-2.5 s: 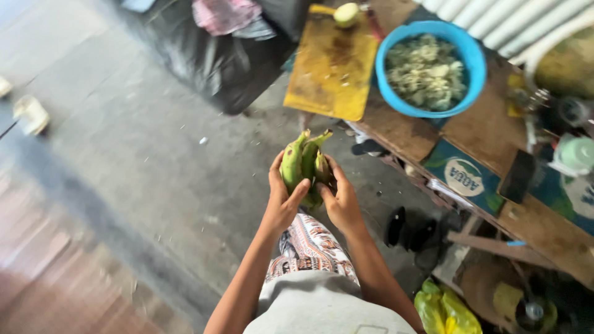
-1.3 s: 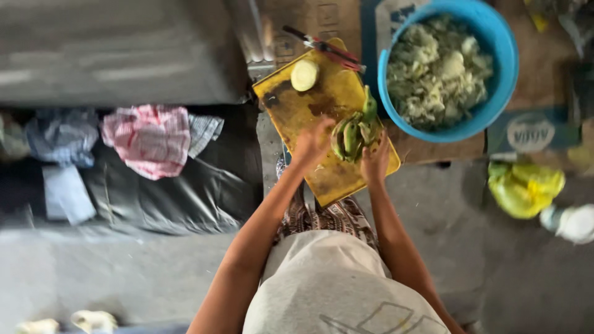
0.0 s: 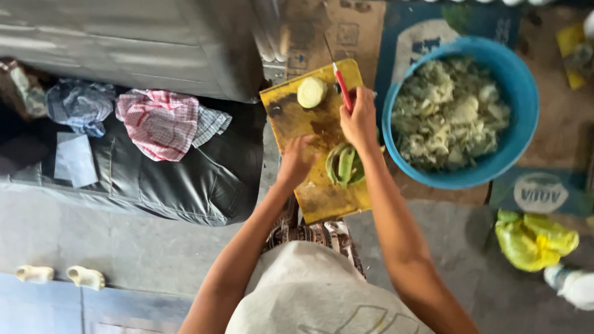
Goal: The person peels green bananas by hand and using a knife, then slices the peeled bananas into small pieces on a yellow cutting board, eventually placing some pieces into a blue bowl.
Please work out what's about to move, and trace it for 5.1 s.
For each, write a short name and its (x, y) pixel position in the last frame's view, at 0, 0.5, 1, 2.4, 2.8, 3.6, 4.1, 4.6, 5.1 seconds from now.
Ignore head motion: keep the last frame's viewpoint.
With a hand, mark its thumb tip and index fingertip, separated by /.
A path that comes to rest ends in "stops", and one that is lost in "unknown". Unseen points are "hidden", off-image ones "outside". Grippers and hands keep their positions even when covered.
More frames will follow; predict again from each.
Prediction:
bunch of green bananas: (344, 164) (344, 164) (344, 164) outside outside stops
green banana with brown patches: hidden hidden (309, 46) (309, 46) (309, 46) (279, 32) (261, 34) stops
single green banana: hidden outside outside outside outside outside (294, 59) outside (299, 5)
red-handled knife: (339, 78) (343, 136) (367, 129) (354, 107) (334, 126) (320, 125) (317, 127) (312, 131) (303, 110)
yellow cutting board: (320, 139) (287, 121) (283, 126) (289, 89) (277, 90) (287, 93) stops
pale round cut vegetable piece: (312, 92) (255, 84) (231, 17) outside stops
left hand: (317, 156)/(313, 136) (268, 94)/(254, 67) (244, 27)/outside (271, 30)/outside (308, 83)/(318, 64) (294, 62)/(305, 53) (321, 83)/(337, 99) outside (302, 19)/(307, 5)
right hand: (344, 103)/(352, 95) (343, 146)/(350, 137) (350, 144)/(355, 147) (332, 112)/(338, 108) (317, 124)/(325, 119) (296, 124)/(307, 121) (293, 128)/(304, 123) (289, 129)/(300, 124) (282, 112)/(293, 106)

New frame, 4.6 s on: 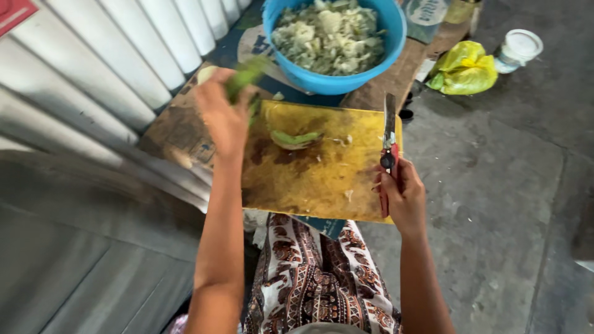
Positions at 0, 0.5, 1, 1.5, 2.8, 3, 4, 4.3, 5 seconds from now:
green banana with brown patches: (293, 140) (293, 140) (298, 136) (310, 127) (309, 122) (315, 124) (315, 118) (290, 126) (290, 126)
single green banana: (244, 77) (237, 90) (226, 94) stops
red-handled knife: (390, 152) (351, 151) (347, 151) (345, 152) (354, 145) (350, 139) (339, 139) (376, 146) (379, 148)
left hand: (252, 84)/(231, 74) (241, 99)/(225, 86) (307, 150)/(300, 124) (314, 140)/(317, 123) (308, 137)/(301, 120) (308, 138)/(313, 123) (318, 126)/(309, 115) (342, 132)/(344, 106) (328, 116)/(323, 105)
right hand: (386, 174)/(385, 159) (353, 173)/(352, 157) (356, 172)/(355, 144) (357, 177)/(351, 152) (366, 173)/(361, 147) (363, 165)/(355, 139) (352, 161)/(341, 128) (387, 173)/(384, 145) (387, 173)/(387, 144)

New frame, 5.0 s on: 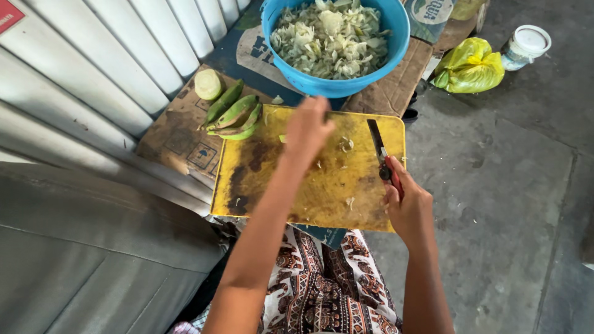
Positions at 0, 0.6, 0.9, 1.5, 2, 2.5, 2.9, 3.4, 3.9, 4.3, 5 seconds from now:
green banana with brown patches: (286, 137) (312, 132) (314, 142) (312, 139) (317, 133) stops
red-handled knife: (383, 160) (369, 154) (346, 152) (337, 160) (338, 158) (337, 157) (347, 152) (334, 140) (347, 153) (333, 141) (341, 153)
left hand: (329, 123)/(323, 112) (313, 145)/(314, 125) (312, 154)/(317, 131) (316, 145)/(311, 135) (319, 141)/(315, 131) stops
right hand: (392, 186)/(392, 155) (374, 187)/(377, 150) (354, 182)/(354, 148) (345, 196)/(344, 160) (349, 199)/(345, 161) (348, 196)/(344, 156) (354, 190)/(355, 152) (346, 178)/(343, 138) (357, 190)/(355, 154) (345, 180)/(341, 141) (354, 191)/(350, 155)

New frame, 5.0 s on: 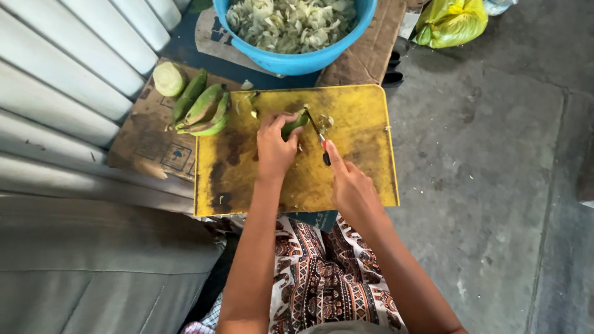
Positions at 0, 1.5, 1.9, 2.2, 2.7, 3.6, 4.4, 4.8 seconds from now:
red-handled knife: (322, 139) (314, 126) (331, 150) (323, 142) (313, 126) (318, 141) (333, 150) (319, 143)
right hand: (341, 178)/(332, 140) (326, 165)/(321, 123) (348, 181)/(339, 149) (338, 178)/(330, 140) (326, 168)/(321, 125) (333, 180)/(326, 139) (348, 186)/(345, 151) (337, 181)/(330, 144)

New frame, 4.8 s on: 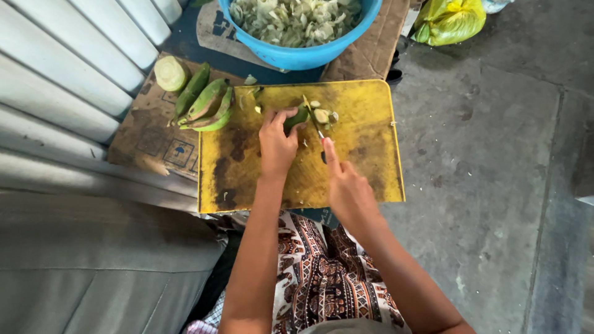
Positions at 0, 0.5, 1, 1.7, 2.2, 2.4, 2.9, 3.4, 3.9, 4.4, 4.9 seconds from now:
red-handled knife: (322, 137) (315, 121) (328, 141) (312, 119) (329, 143) (321, 136) (311, 120) (333, 145) (319, 136) (315, 127) (331, 138)
right hand: (340, 175)/(333, 139) (333, 163)/(324, 124) (345, 178)/(339, 140) (328, 164)/(321, 118) (343, 180)/(340, 142) (339, 174)/(331, 134) (326, 161)/(321, 117) (351, 182)/(343, 144) (339, 180)/(329, 141) (330, 169)/(324, 127) (346, 176)/(343, 139)

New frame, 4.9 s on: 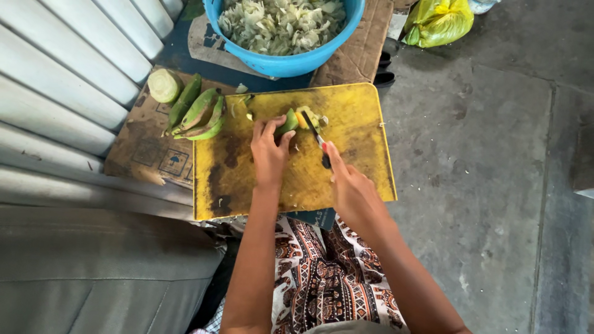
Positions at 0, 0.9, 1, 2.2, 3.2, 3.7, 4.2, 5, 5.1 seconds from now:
green banana with brown patches: (287, 123) (286, 126) (285, 125) (286, 128) (282, 130) (277, 130) stops
red-handled knife: (321, 142) (301, 128) (304, 134) (311, 144) (303, 140) (313, 148) (297, 135) (297, 138) (294, 133)
left hand: (292, 132)/(283, 120) (287, 133)/(282, 121) (288, 133)/(282, 121) (289, 132)/(277, 122) (286, 132)/(275, 127) (282, 129)/(269, 131) stops
right hand: (337, 179)/(332, 142) (320, 171)/(311, 128) (322, 176)/(313, 134) (325, 182)/(319, 143) (319, 178)/(310, 140) (327, 187)/(321, 150) (315, 175)/(303, 135) (315, 178)/(304, 139) (308, 171)/(299, 133)

